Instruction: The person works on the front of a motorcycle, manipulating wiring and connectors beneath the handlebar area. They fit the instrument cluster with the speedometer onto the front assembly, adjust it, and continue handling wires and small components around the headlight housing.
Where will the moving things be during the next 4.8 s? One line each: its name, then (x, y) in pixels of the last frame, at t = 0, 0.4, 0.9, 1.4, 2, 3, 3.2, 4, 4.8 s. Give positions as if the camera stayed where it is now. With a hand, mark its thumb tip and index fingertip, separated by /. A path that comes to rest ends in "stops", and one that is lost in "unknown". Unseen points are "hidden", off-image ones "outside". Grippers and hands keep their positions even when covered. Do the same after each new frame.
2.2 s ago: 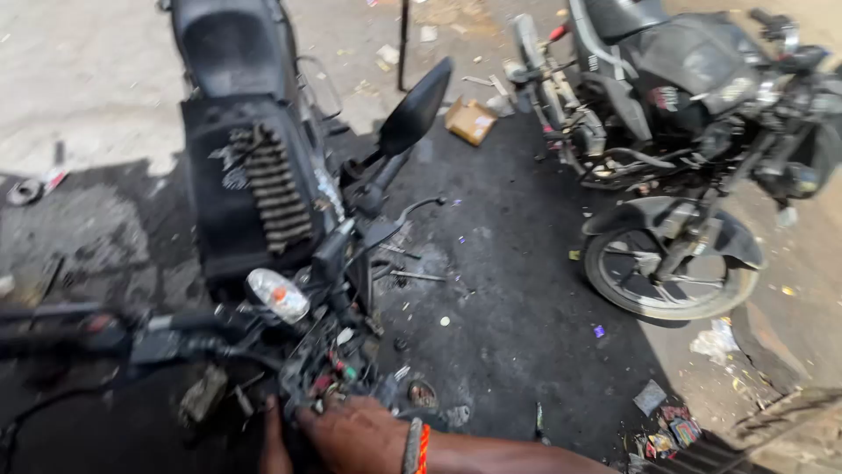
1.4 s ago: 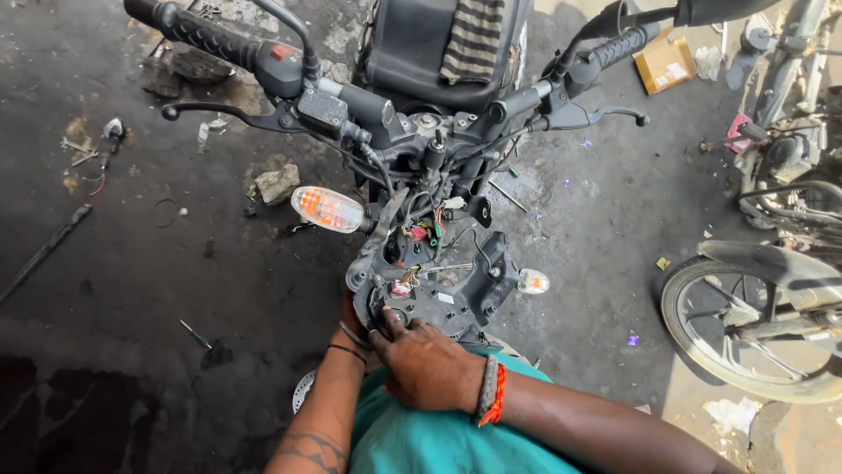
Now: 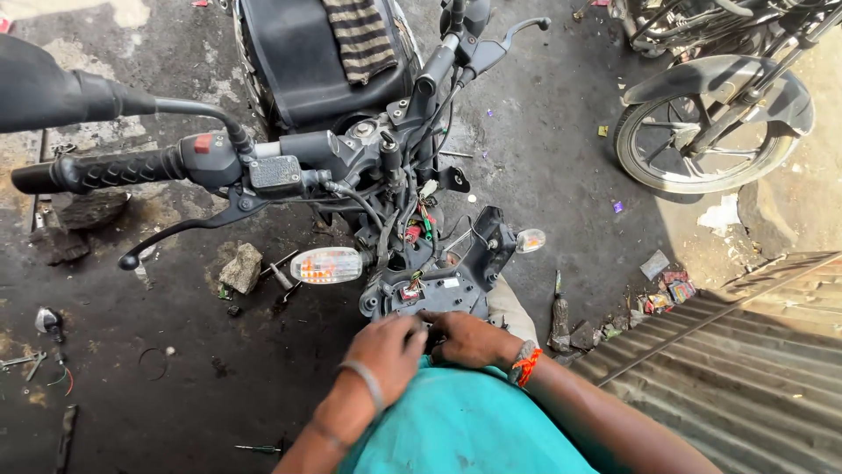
wiring bundle with coloured connectors: (421, 230) (426, 233) (427, 240) (428, 238) (424, 241) (431, 247) (424, 245) (428, 246) (431, 246)
left hand: (417, 336)/(411, 332) (429, 278)/(427, 260) (439, 276)/(440, 265) (434, 273)/(425, 273) (434, 276)/(422, 278) (433, 276)/(430, 271) (429, 286)/(429, 273) (437, 266)/(440, 277) (433, 280)/(440, 275)
right hand: (437, 358)/(421, 334) (437, 354)/(427, 346) (446, 286)/(441, 288) (434, 251)/(440, 269) (439, 244)/(442, 260) (442, 280)/(449, 282) (448, 282)/(452, 289) (444, 285)/(434, 265) (576, 276)/(570, 263)

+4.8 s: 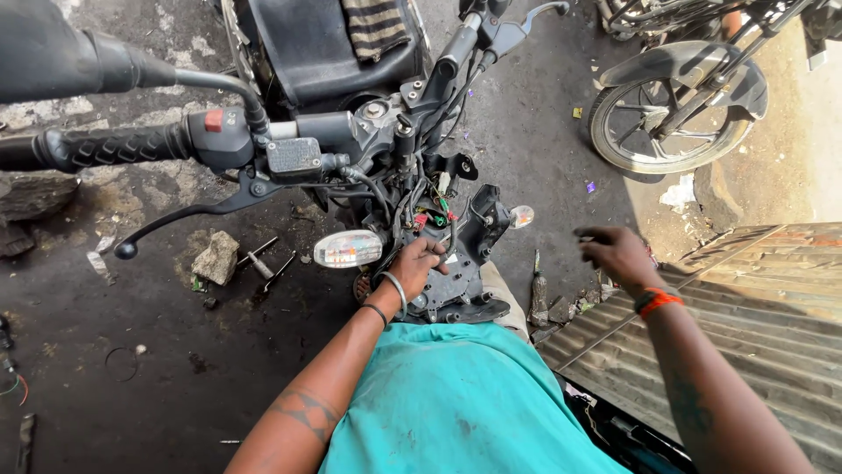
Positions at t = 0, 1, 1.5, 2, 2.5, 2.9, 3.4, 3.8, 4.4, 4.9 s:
black speedometer cluster with turn signals: (450, 282) (445, 279) (447, 269) (445, 263) (448, 254) (450, 250) (447, 261) (441, 260) (437, 267) (437, 265)
left hand: (435, 258)/(441, 253) (420, 276)/(424, 251) (434, 272)/(419, 253) (437, 260)/(431, 262) (440, 252)/(439, 271) (440, 260)/(429, 263) (435, 262)/(432, 254) (428, 267)/(419, 268) (428, 290)/(425, 301) (432, 297)/(422, 306)
right hand: (577, 248)/(569, 236) (454, 244)/(445, 254) (455, 241)/(446, 252) (441, 249)/(434, 260) (437, 250)/(432, 260) (439, 239)/(435, 249) (438, 241)/(425, 254) (429, 243)/(425, 262) (423, 264)/(424, 284) (432, 259)/(429, 284)

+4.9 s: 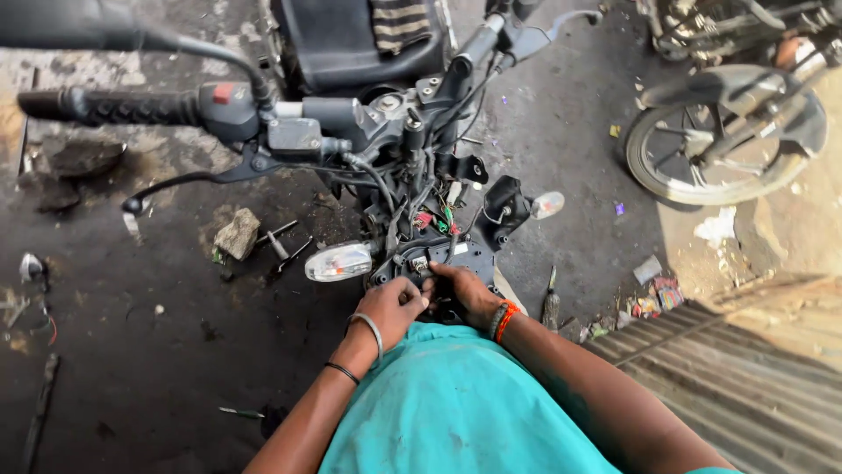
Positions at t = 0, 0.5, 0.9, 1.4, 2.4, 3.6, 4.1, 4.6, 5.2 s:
black speedometer cluster with turn signals: (435, 267) (446, 282) (451, 297) (450, 276) (454, 273) (436, 263) (446, 283) (441, 273) (470, 273)
wiring bundle with coloured connectors: (435, 222) (435, 222) (438, 246) (434, 236) (437, 235) (411, 228) (421, 244) (420, 237) (437, 233)
motorcycle handlebar with mirrors: (396, 115) (413, 120) (387, 136) (380, 128) stops
left hand: (424, 297)/(413, 305) (428, 280)/(424, 270) (412, 277)/(413, 275) (423, 263)/(436, 272) (419, 270)/(434, 273) (403, 229)/(396, 246) (416, 265)/(411, 279) (406, 266)/(415, 272) (423, 269)/(430, 277)
right hand: (432, 261)/(426, 285) (435, 268)/(428, 293) (447, 288)/(434, 259) (457, 285)/(447, 276) (474, 289)/(466, 283) (449, 272)/(444, 265) (462, 295)/(460, 289) (460, 296)/(455, 282) (509, 234)/(492, 223)

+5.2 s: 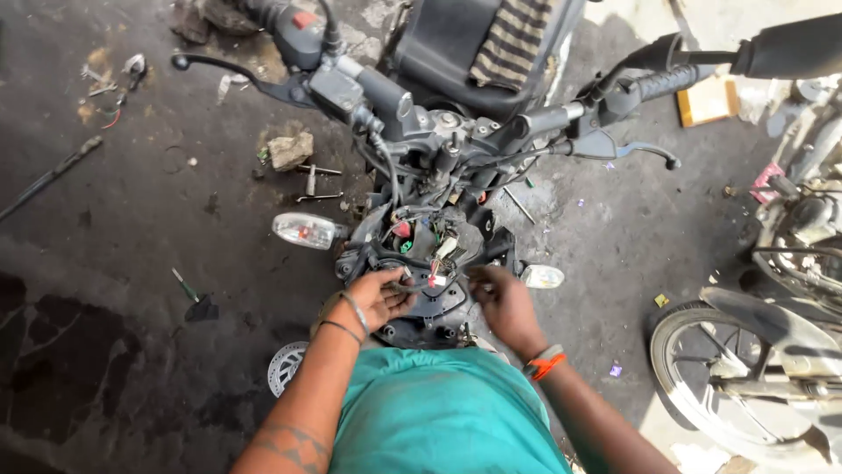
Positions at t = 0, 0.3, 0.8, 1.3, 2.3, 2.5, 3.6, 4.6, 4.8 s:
left hand: (395, 270)/(396, 281) (406, 300)/(402, 294) (407, 307)/(401, 297) (422, 281)/(413, 282) (426, 267)/(430, 268) (426, 264)/(430, 265) (436, 265)/(431, 260) (424, 258)/(428, 261) (423, 255)/(428, 257)
right hand: (476, 292)/(469, 271) (483, 281)/(479, 274) (451, 268)/(461, 259) (465, 273)/(464, 264) (464, 284)/(479, 260) (454, 266)/(465, 246) (461, 265)/(458, 253) (455, 262)/(449, 255) (445, 256)/(446, 254)

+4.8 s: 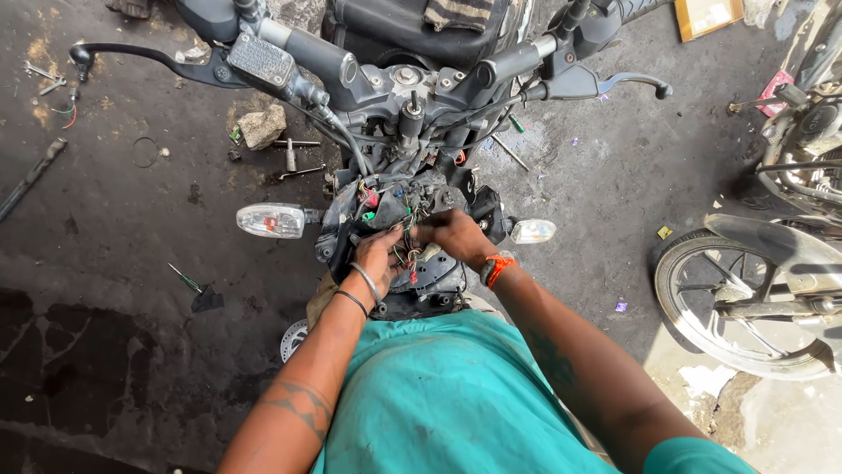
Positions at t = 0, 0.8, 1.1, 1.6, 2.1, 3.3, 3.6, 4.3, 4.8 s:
left hand: (399, 229)/(406, 230) (407, 238)/(411, 235) (417, 252)/(414, 236) (409, 242)/(416, 237) (410, 243)/(413, 236) (400, 238)/(394, 229) (397, 238)/(397, 228) stops
right hand: (422, 228)/(425, 225) (434, 238)/(428, 240) (429, 248)/(423, 241) (434, 237)/(430, 237) (425, 234)/(424, 225) (433, 239)/(427, 235) (444, 238)/(438, 238) (439, 232)/(435, 234) (425, 235)/(424, 238)

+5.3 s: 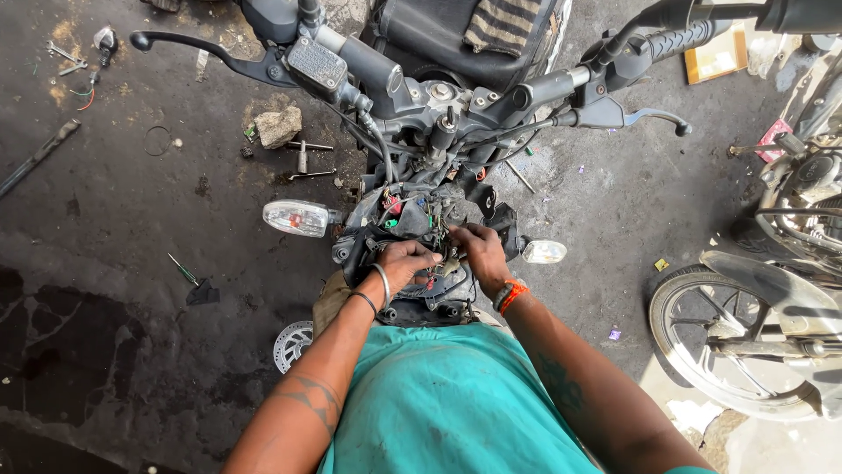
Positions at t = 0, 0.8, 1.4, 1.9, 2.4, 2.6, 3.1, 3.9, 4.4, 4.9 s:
black speedometer cluster with turn signals: (426, 284) (418, 278) (420, 280) (452, 285) (494, 145) (505, 96) (492, 98) (483, 94) (475, 105) (465, 108)
wiring bundle with coloured connectors: (429, 237) (434, 239) (438, 208) stops
motorcycle handlebar with mirrors: (442, 105) (442, 105) (442, 105) (463, 79) (474, 65) (471, 60) (471, 60) (458, 58) (467, 76) (473, 67)
left hand: (435, 256)/(434, 258) (338, 297)/(345, 281) (374, 319)/(382, 312) (455, 283)/(424, 282) (428, 39)/(438, 58) outside/(456, 16) (474, 8)/(459, 24) (417, 161)/(445, 13) (402, 175)/(433, 24) (407, 176)/(445, 49)
right hand: (454, 232)/(450, 235) (463, 236)/(457, 237) (491, 232)/(488, 237) (562, 287)/(543, 284) (595, 240)/(629, 210) (547, 191)/(627, 153) (548, 169)/(620, 154) (541, 182)/(597, 164) (519, 218)/(587, 190) (471, 173)/(562, 129)

